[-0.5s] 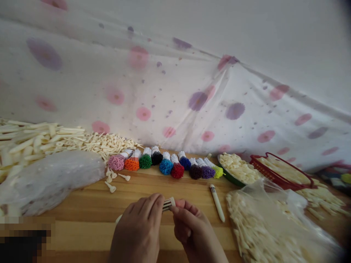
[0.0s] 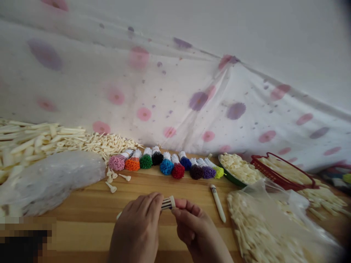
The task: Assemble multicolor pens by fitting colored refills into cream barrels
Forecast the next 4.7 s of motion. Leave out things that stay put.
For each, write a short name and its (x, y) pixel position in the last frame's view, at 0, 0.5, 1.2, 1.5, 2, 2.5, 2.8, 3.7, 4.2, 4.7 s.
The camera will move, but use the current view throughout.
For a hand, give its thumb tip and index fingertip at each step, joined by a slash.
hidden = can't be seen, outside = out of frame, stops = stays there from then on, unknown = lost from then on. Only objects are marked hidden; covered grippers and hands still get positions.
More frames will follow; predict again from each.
cream slotted pen barrel: (165, 204) (165, 205) (159, 208) (154, 205) (148, 198) (147, 198) (148, 199) (150, 197) (152, 197) (144, 190)
purple-tipped pen refill: hidden hidden hidden hidden hidden hidden hidden (214, 174) (175, 204) (172, 195)
left hand: (154, 207)/(162, 198) (154, 207)/(163, 198) (152, 210)/(159, 210) (152, 206)/(155, 205) (155, 199)/(149, 198) (154, 199)/(150, 199) (154, 200)/(150, 200) (157, 198)/(152, 199) (160, 196)/(156, 195) (156, 190)/(150, 193)
right hand: (174, 209)/(171, 206) (178, 208)/(175, 205) (171, 216)/(167, 210) (177, 193)/(175, 194) (213, 166)/(215, 165) (209, 168)/(211, 167) (208, 170)/(208, 169) (217, 170)/(213, 176) (182, 197)/(189, 209) (194, 190)/(186, 187)

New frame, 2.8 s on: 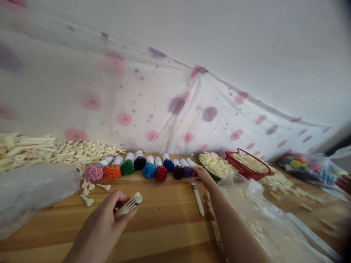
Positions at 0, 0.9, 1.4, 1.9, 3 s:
cream slotted pen barrel: (127, 207) (129, 205) (130, 205) (121, 199) (134, 210)
purple-tipped pen refill: hidden (192, 173) (153, 208) (149, 199) (160, 205)
left hand: (133, 207)/(129, 208) (136, 205)/(130, 206) (138, 202)/(135, 202) (133, 197)/(127, 201) (136, 209)/(138, 209)
right hand: (190, 170)/(190, 169) (194, 169)/(192, 176) (159, 200)/(166, 211) (170, 191)/(164, 189) (184, 198)/(182, 204)

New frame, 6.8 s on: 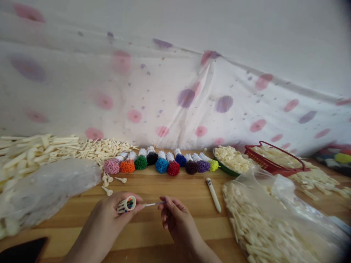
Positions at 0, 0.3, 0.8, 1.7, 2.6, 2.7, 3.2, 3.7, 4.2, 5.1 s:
cream slotted pen barrel: (126, 205) (130, 206) (135, 215) (142, 217) (143, 220) (144, 220) (147, 222) (146, 221) (148, 226) (151, 233)
purple-tipped pen refill: (151, 205) (157, 201) (158, 225) (156, 224) (155, 222) (154, 224) hidden hidden hidden hidden
left hand: (140, 203)/(139, 204) (145, 206)/(144, 205) (146, 210)/(155, 210) (147, 215)/(159, 211) (144, 220)/(161, 214) (145, 221)/(161, 215) (139, 226)/(159, 212) (137, 226)/(157, 212) (139, 230)/(158, 217) (138, 238)/(157, 219)
right hand: (167, 199)/(161, 200) (176, 192)/(174, 195) (175, 237)/(173, 236) (170, 231)/(167, 232) (166, 225)/(160, 226) (162, 227)/(157, 227) (160, 227)/(159, 229) (161, 225)/(156, 226) (160, 225)/(155, 232) (155, 234)/(155, 237)

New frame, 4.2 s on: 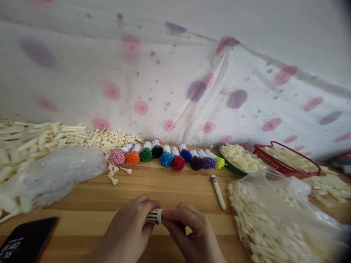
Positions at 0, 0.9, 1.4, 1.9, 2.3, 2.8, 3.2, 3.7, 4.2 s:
cream slotted pen barrel: (152, 216) (155, 223) (156, 219) (156, 221) (157, 218) (158, 216) (156, 215) (157, 215) (156, 208)
left hand: (143, 219)/(162, 209) (142, 227)/(161, 211) (141, 224)/(160, 204) (141, 225)/(159, 214) (138, 218)/(155, 202) (137, 215)/(155, 197) (137, 211)/(154, 194) (138, 211)/(155, 193) (147, 211)/(157, 191)
right hand: (165, 216)/(160, 222) (161, 225)/(160, 228) (162, 220)/(163, 224) (164, 224)/(163, 225) (164, 220)/(160, 220) (166, 217)/(162, 222) (163, 221)/(160, 217) (161, 221)/(156, 219) (162, 209)/(159, 210)

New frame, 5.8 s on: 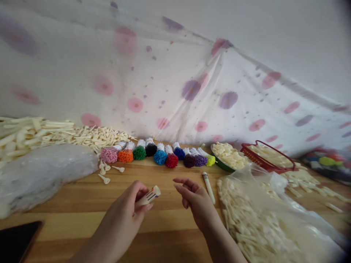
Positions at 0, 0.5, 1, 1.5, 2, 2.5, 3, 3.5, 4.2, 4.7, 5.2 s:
cream slotted pen barrel: (146, 199) (144, 193) (145, 193) (145, 193) (140, 192) (144, 193) (147, 199) (148, 203) (149, 209) (154, 209) (153, 209)
yellow-tipped pen refill: hidden hidden hidden (214, 165) (182, 182) (176, 192) (167, 200) (162, 201) hidden hidden hidden
left hand: (147, 201)/(150, 197) (144, 196)/(150, 177) (143, 197)/(151, 179) (144, 197)/(152, 179) (143, 195)/(145, 188) (141, 197)/(148, 190) (148, 203)/(155, 196) (148, 208)/(159, 200) (149, 215)/(162, 205) (156, 212)/(163, 206) (155, 214)/(162, 207)

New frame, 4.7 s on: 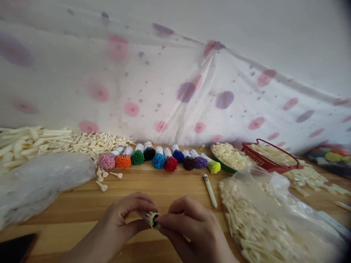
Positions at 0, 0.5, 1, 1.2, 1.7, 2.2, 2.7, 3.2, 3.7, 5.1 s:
cream slotted pen barrel: (150, 218) (149, 218) (148, 212) (146, 207) (144, 204) (144, 202) (144, 202) (150, 210) (153, 213) (148, 204)
left hand: (152, 221)/(158, 213) (152, 223)/(159, 215) (150, 216)/(159, 209) (146, 211)/(154, 203) (141, 208)/(151, 199) (137, 202)/(148, 195) (134, 206)/(148, 195) (151, 213)/(164, 203) (153, 215)/(166, 204) (139, 205)/(152, 194)
right hand: (164, 221)/(156, 223) (163, 217)/(153, 222) (165, 211)/(156, 214) (167, 217)/(156, 208) (161, 227)/(150, 204) (162, 226)/(152, 202) (160, 217)/(152, 202) (167, 210)/(160, 212) (166, 209)/(159, 214) (164, 221)/(153, 208)

